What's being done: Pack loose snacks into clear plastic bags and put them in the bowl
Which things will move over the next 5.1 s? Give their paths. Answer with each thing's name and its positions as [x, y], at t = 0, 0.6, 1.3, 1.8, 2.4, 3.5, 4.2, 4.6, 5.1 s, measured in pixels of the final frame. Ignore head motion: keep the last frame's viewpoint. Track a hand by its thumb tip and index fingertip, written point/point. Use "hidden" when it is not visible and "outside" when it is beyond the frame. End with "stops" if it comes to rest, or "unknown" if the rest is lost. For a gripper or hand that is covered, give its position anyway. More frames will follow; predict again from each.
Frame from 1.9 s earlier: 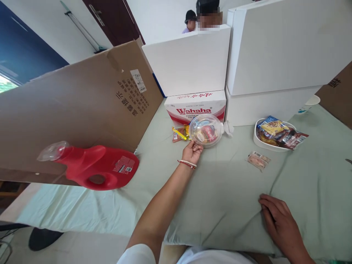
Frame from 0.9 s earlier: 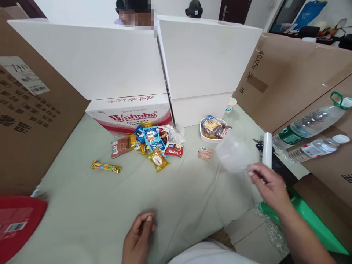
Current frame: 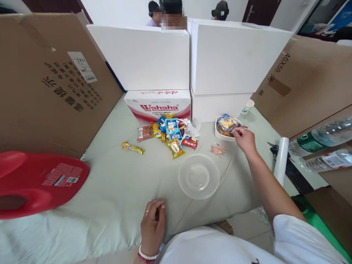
clear round plastic container: [199, 176] [199, 176] [199, 176] [205, 137] [201, 132] stops
clear plastic bag: [194, 127] [190, 130] [162, 201] [143, 220] [162, 202] [169, 177] [175, 185] [174, 184] [173, 193]
left hand: [163, 206]/[165, 204] [164, 206]/[167, 204] [167, 194]/[169, 195] [151, 210]/[150, 214] [151, 190]/[160, 188] [155, 189]/[158, 192] [157, 186]/[152, 189] [155, 179]/[152, 183] [157, 178]/[156, 180]
right hand: [231, 132]/[229, 133] [193, 133]/[194, 134] [202, 218]/[194, 200] [209, 144]/[208, 144] [169, 206]/[169, 200] [194, 174]/[197, 173] [190, 200]/[189, 201] [181, 177]/[183, 176] [172, 184]/[175, 179]

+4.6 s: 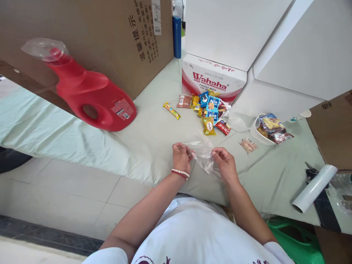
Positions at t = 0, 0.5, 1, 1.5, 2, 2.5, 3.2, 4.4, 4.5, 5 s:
clear plastic bag: [202, 155] [200, 161] [203, 151] [198, 148] [201, 152] [202, 159] [206, 170] [206, 170] [206, 170] [204, 163]
red and white snack packet: [223, 127] [223, 127] [223, 127] [223, 127] [223, 127] [223, 127] [223, 127] [206, 162] stops
left hand: [186, 144]/[182, 146] [192, 143]/[189, 145] [183, 135]/[179, 139] [195, 151]/[191, 154] [191, 149]/[188, 154] [181, 148]/[174, 140] [185, 169]/[194, 159] [181, 180]/[187, 164] [177, 182]/[186, 167] [179, 171]/[180, 175]
right hand: [211, 152]/[211, 152] [202, 154]/[203, 152] [224, 150]/[224, 151] [220, 149]/[217, 149] [215, 156]/[216, 158] [225, 154]/[227, 158] [249, 149]/[246, 149] [216, 157]/[214, 155] [220, 173]/[216, 170] [230, 175]/[225, 176]

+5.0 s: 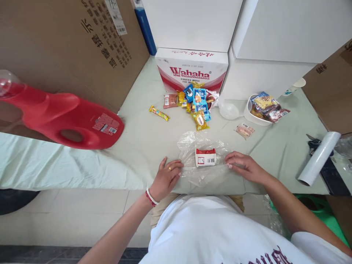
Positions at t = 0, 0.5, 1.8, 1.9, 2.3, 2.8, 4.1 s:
clear plastic bag: [202, 159] [204, 155] [203, 151] [203, 153] [202, 155] [202, 156] [208, 151]
left hand: [179, 172]/[182, 175] [183, 164]/[185, 167] [182, 151]/[182, 152] [181, 151]/[182, 152] [186, 150]/[177, 138] [179, 148]/[182, 148] [210, 168]/[211, 154]
right hand: [230, 166]/[225, 167] [219, 148]/[222, 151] [200, 142]/[200, 142] [200, 150]/[199, 143] [205, 151]/[203, 154] [208, 170]/[196, 166] [209, 158]/[205, 156]

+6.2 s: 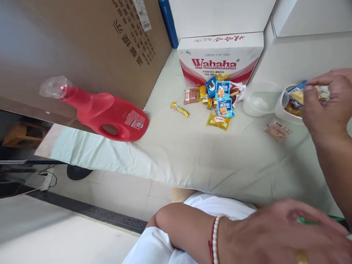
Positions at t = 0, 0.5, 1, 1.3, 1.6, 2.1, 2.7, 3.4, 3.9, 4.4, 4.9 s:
clear plastic bag: hidden hidden hidden [235, 106] [213, 154] [240, 142] [232, 152] [241, 161] [224, 157] [225, 164] [222, 161]
clear plastic bag: hidden hidden hidden [235, 105] [213, 148] [204, 133] stops
right hand: [304, 86]/[309, 80] [244, 73]/[246, 76] unknown

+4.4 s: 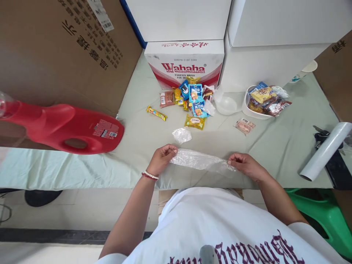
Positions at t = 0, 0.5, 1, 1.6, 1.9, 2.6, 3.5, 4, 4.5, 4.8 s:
clear plastic bag: [201, 161] [198, 159] [208, 152] [215, 157] [220, 151] [211, 164] [206, 151] [204, 152] [204, 148] [201, 148]
clear plastic bag: [181, 135] [181, 135] [181, 135] [181, 135] [181, 135] [222, 132] [212, 90] [208, 87] stops
left hand: [179, 151]/[178, 152] [184, 149]/[182, 151] [174, 160]/[172, 162] [194, 148]/[193, 150] [212, 156]/[212, 156] [199, 155]/[202, 151] [195, 153]/[197, 149] [193, 149]/[190, 149] [192, 148]/[188, 148] [178, 149]/[176, 148]
right hand: [228, 160]/[230, 164] [202, 154]/[200, 155] [217, 162]/[212, 163] [226, 162]/[219, 162] [226, 161]/[220, 162] [215, 152]/[216, 147] [216, 80]/[214, 83] [231, 117]/[227, 127] [217, 140]/[218, 142] [224, 142]/[225, 145]

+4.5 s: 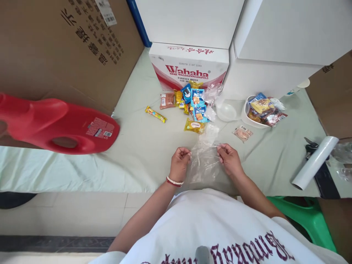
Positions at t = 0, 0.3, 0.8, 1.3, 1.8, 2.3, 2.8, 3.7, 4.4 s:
clear plastic bag: [205, 155] [201, 154] [208, 158] [205, 162] [198, 162] stops
maroon and white snack packet: hidden hidden hidden hidden hidden hidden hidden [204, 89] [198, 157]
left hand: [192, 153]/[188, 153] [177, 153]/[175, 152] [200, 149]/[196, 145] [182, 147]/[181, 142] [184, 175]/[184, 157] [179, 171]/[184, 160] [182, 173]/[183, 160] [187, 179]/[182, 156] [176, 173]/[179, 159]
right hand: [217, 146]/[218, 149] [223, 149]/[224, 151] [222, 151]/[222, 153] [225, 150]/[225, 156] [231, 137]/[230, 139] [206, 100]/[206, 99] unknown

